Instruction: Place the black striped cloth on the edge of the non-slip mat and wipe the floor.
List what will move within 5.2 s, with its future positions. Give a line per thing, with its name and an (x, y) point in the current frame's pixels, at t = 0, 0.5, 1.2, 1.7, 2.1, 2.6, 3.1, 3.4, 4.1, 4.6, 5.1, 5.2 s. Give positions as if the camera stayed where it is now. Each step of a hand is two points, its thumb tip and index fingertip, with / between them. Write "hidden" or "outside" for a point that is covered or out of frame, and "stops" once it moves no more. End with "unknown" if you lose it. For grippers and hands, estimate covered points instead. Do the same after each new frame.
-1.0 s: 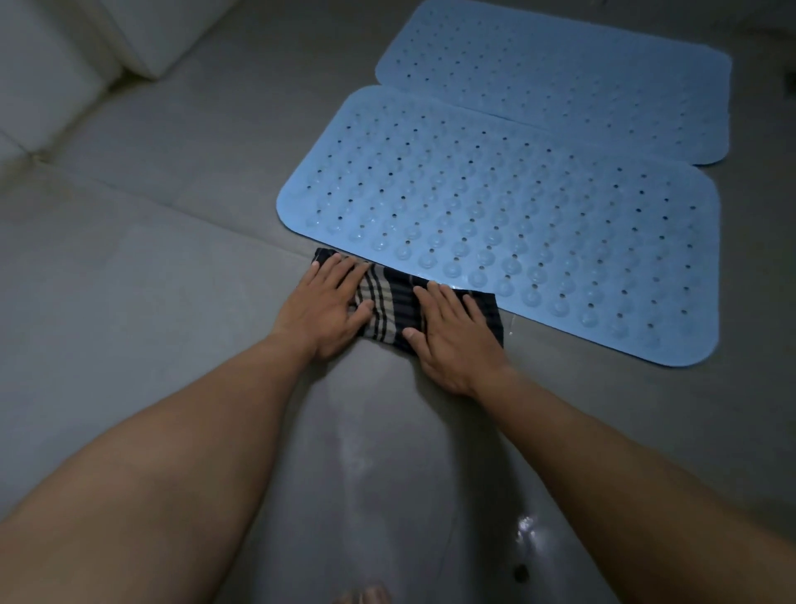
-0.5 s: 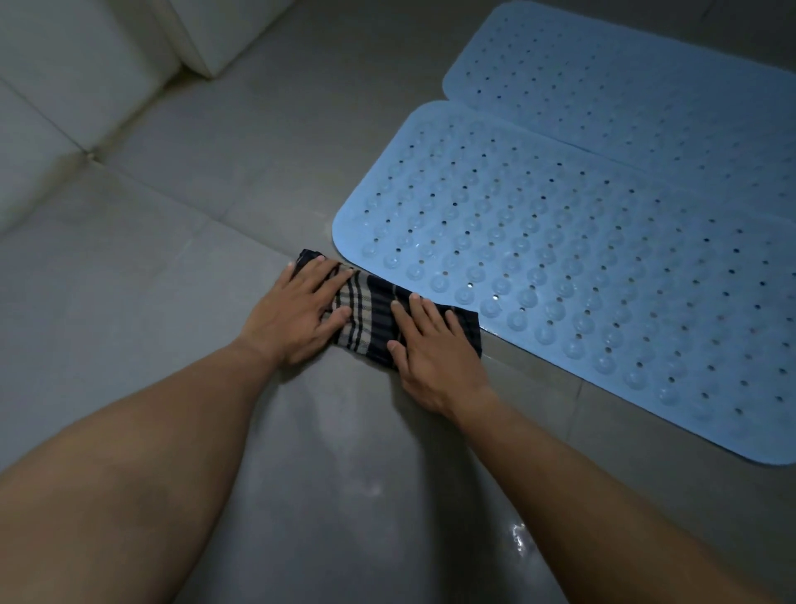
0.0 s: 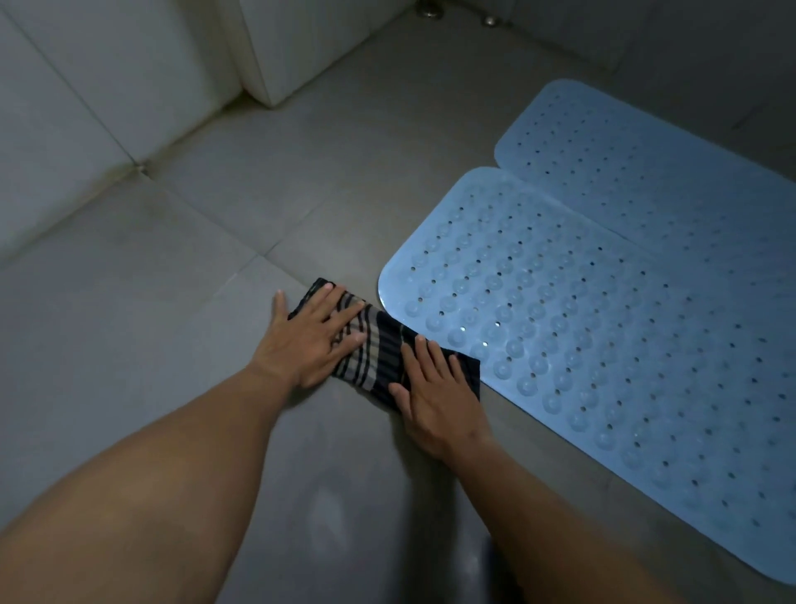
black striped cloth: (383, 352) (326, 298) (311, 245) (328, 218) (336, 203) (379, 171) (408, 142) (421, 128) (449, 103) (480, 77) (498, 57) (498, 57)
left hand: (358, 332)/(358, 295) (301, 274)/(305, 247) (296, 227)/(290, 196) (312, 202)/(305, 173) (319, 192)/(310, 164) (365, 157)/(360, 132) (399, 129)/(394, 107) (412, 114)/(406, 94) (442, 89)/(437, 69) (474, 62)/(471, 45) (486, 41)/(488, 26) (484, 47)/(488, 30)
right hand: (397, 378)/(407, 338) (329, 324)/(349, 292) (315, 264)/(330, 236) (346, 245)/(361, 214) (348, 211)/(378, 193) (390, 181)/(419, 166) (420, 152)/(448, 140) (431, 136)/(459, 125) (463, 104)/(487, 94) (492, 77)/(516, 67) (518, 54)/(533, 49) (522, 59)/(534, 49)

